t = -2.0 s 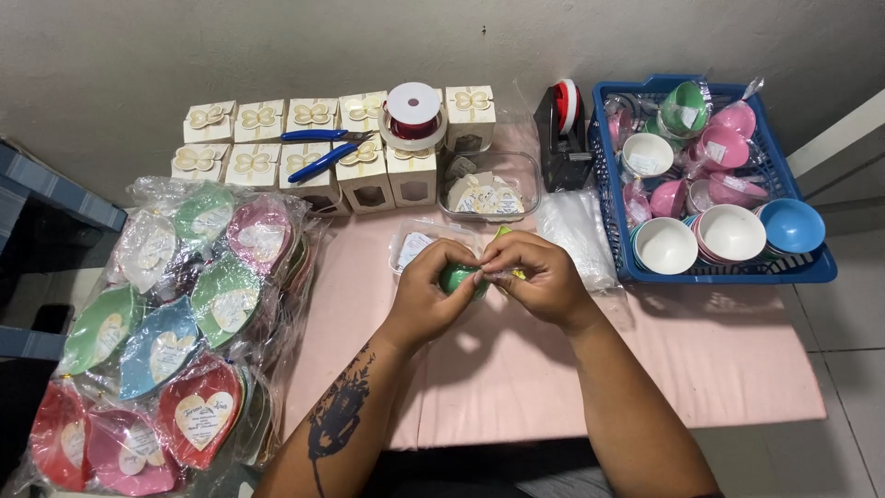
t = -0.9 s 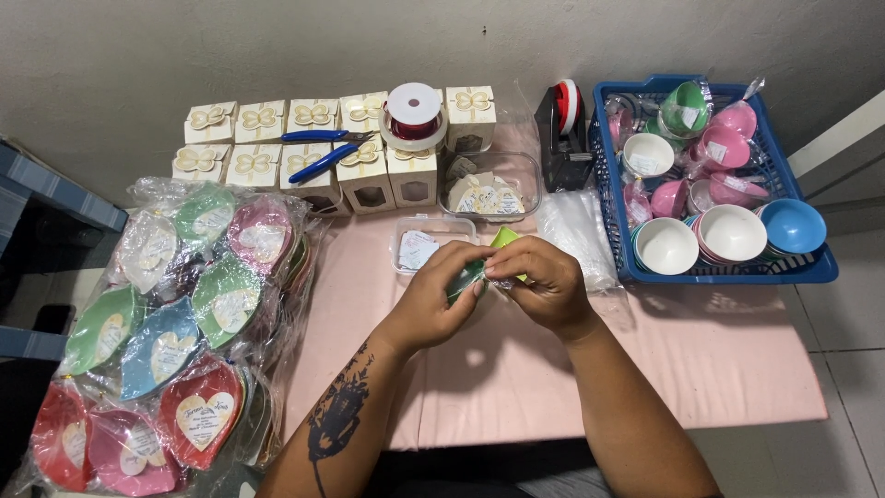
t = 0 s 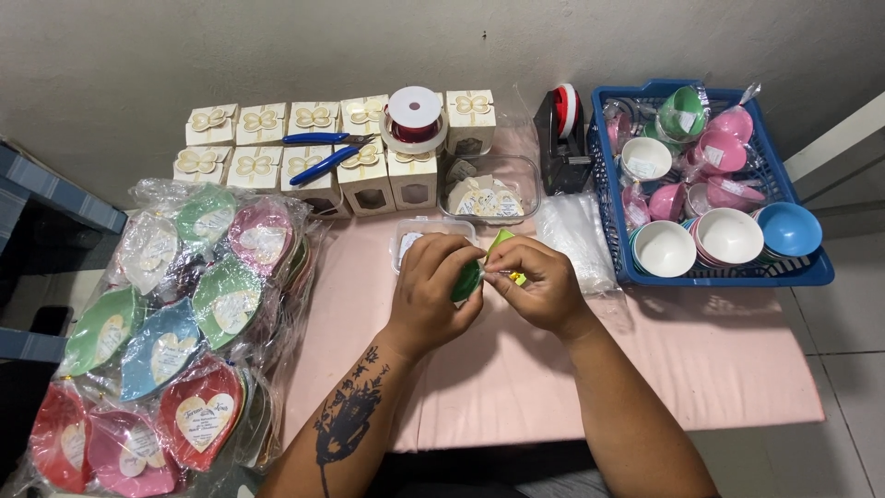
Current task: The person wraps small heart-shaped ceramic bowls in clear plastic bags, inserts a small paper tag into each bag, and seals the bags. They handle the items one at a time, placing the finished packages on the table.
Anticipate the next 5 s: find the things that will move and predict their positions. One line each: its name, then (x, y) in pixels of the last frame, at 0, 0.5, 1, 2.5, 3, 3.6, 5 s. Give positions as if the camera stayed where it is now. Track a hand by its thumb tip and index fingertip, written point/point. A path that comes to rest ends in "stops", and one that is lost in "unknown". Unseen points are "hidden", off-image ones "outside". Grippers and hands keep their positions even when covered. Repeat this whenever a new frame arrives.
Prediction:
small green bowl in clear plastic bag: (466, 281) (468, 279) (466, 272) (473, 280) (472, 278) (472, 299) (469, 316)
left hand: (478, 280)/(482, 254) (480, 277)/(484, 254) (490, 282)/(473, 238) (491, 301)/(488, 242) (487, 286)/(484, 251) (458, 255)/(480, 253) (493, 291)/(489, 288)
right hand: (482, 275)/(488, 270) (484, 268)/(487, 263) (492, 258)/(489, 254) (495, 264)/(492, 263) (490, 263)/(487, 259) (490, 271)/(488, 270) (482, 283)/(478, 281)

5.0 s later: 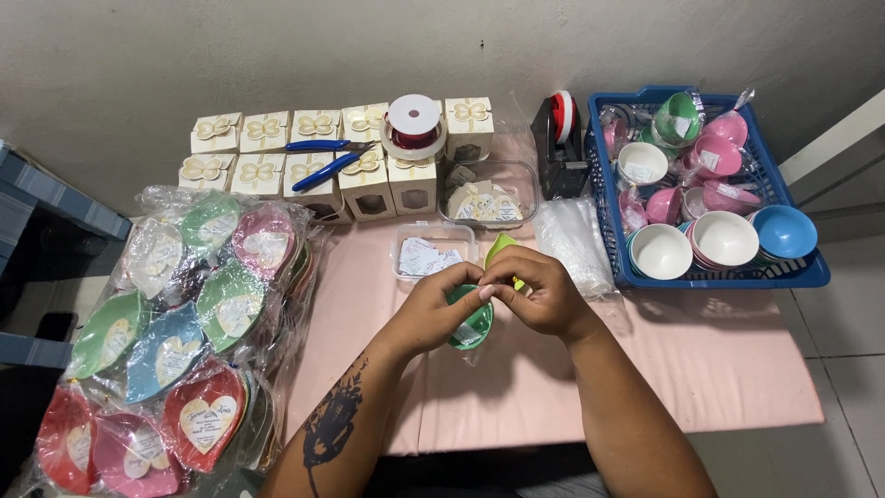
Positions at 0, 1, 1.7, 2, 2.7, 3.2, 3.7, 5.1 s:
small green bowl in clear plastic bag: (469, 318) (471, 309) (474, 309) (480, 312) (463, 338) (473, 315) (468, 308) (470, 307)
left hand: (492, 293)/(488, 290) (491, 295)/(489, 284) (487, 289)/(492, 288) (488, 289)/(492, 294) (495, 309)/(492, 322) (495, 286)/(493, 282) (475, 275)/(478, 281) (476, 274)/(477, 280)
right hand: (481, 285)/(477, 283) (487, 272)/(483, 274) (491, 272)/(481, 267) (492, 268)/(479, 260) (497, 312)/(478, 291) (488, 272)/(487, 270) (516, 235)/(513, 238) (504, 266)/(504, 258)

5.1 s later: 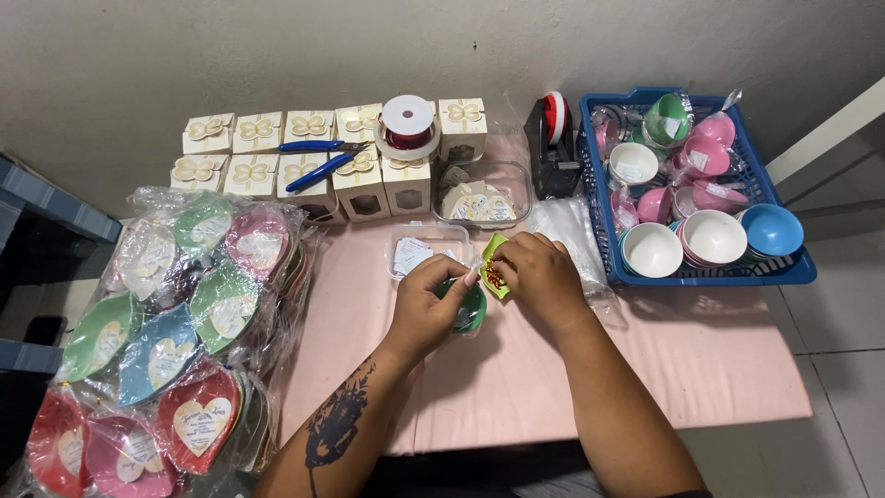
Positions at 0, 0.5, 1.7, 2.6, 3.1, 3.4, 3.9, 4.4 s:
small metallic twist tie: hidden (493, 259) (484, 271) (483, 276) stops
right hand: (498, 267)/(499, 259) (500, 256)/(496, 252) (485, 258)/(482, 258) (484, 270)/(480, 271) (488, 275)/(486, 272) (483, 276)/(481, 273) (482, 281)/(483, 273) (483, 285)/(481, 273)

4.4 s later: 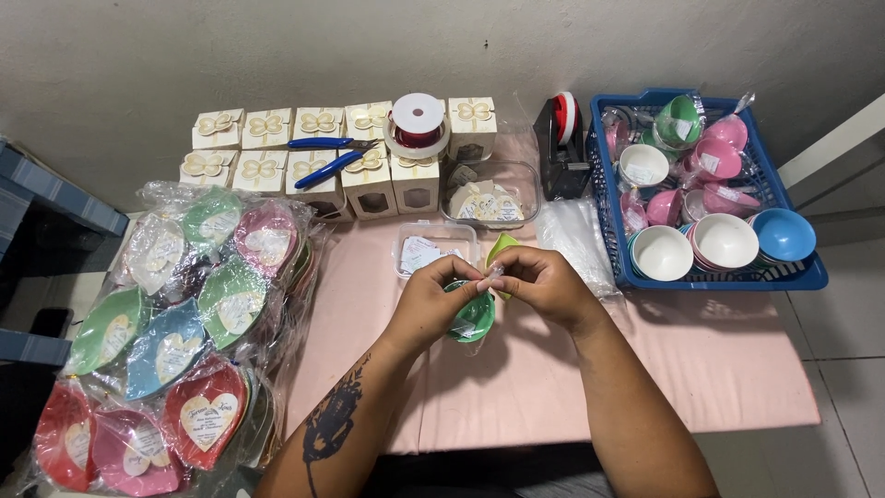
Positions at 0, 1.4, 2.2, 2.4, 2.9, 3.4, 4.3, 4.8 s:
small green bowl in clear plastic bag: (470, 314) (472, 303) (480, 295) (476, 303) (471, 306) (470, 306) (469, 294) hidden
left hand: (486, 288)/(483, 280) (481, 270)/(480, 267) (480, 277)/(487, 276) (480, 273)/(482, 271) (482, 278)/(481, 272) (483, 280)/(479, 275) (480, 282)/(479, 275) (479, 272)/(475, 285)
right hand: (489, 284)/(487, 273) (491, 266)/(488, 260) stops

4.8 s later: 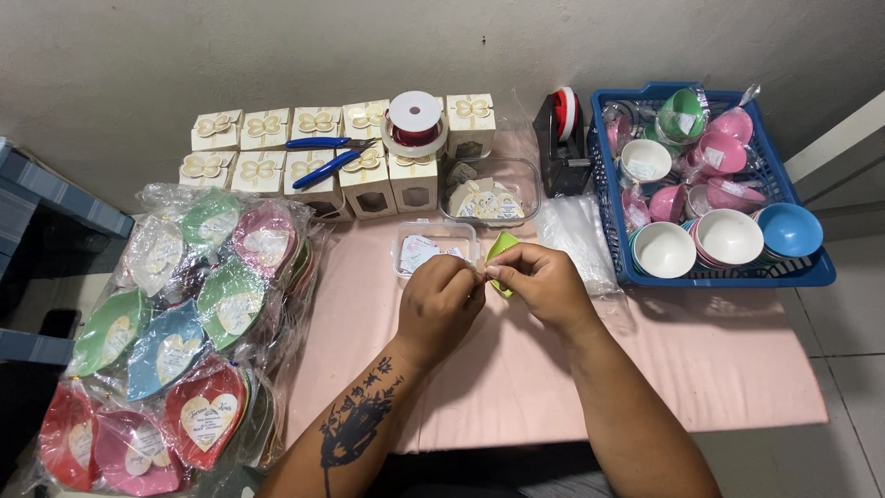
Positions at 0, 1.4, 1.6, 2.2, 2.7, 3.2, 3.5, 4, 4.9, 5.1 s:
left hand: (478, 271)/(473, 284) (484, 281)/(478, 278) (483, 283)/(475, 280) (480, 273)/(469, 268) (474, 269)/(477, 272) (473, 268)/(478, 265) (475, 267)/(477, 263) (482, 274)/(479, 269) stops

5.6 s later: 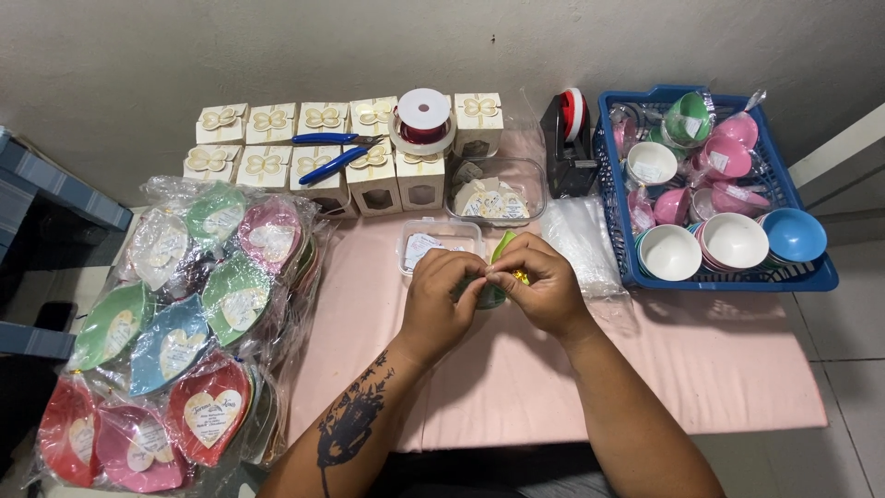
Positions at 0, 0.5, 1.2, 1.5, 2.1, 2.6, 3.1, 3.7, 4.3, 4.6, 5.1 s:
small green bowl in clear plastic bag: (484, 290) (478, 282) (497, 291) (498, 295) (473, 259) (491, 289) (499, 259) (492, 287) (526, 310) (659, 169) (673, 158)
left hand: (484, 279)/(485, 278) (463, 256)/(461, 258) (468, 260)/(465, 288) (473, 265)/(471, 290) (433, 245)/(438, 272) (460, 260)/(462, 286) (482, 273)/(474, 236) (452, 261)/(492, 263) (429, 269)/(462, 267) (440, 267)/(470, 272) (469, 278)/(485, 281)
right hand: (487, 273)/(487, 266) (480, 277)/(476, 253) (499, 263)/(484, 258) (498, 267)/(483, 262) (528, 250)/(498, 238) (509, 262)/(489, 244) (518, 248)/(522, 253) (521, 247)/(517, 255) (562, 278)/(555, 283) (710, 203)/(717, 189) (587, 324)/(584, 327)

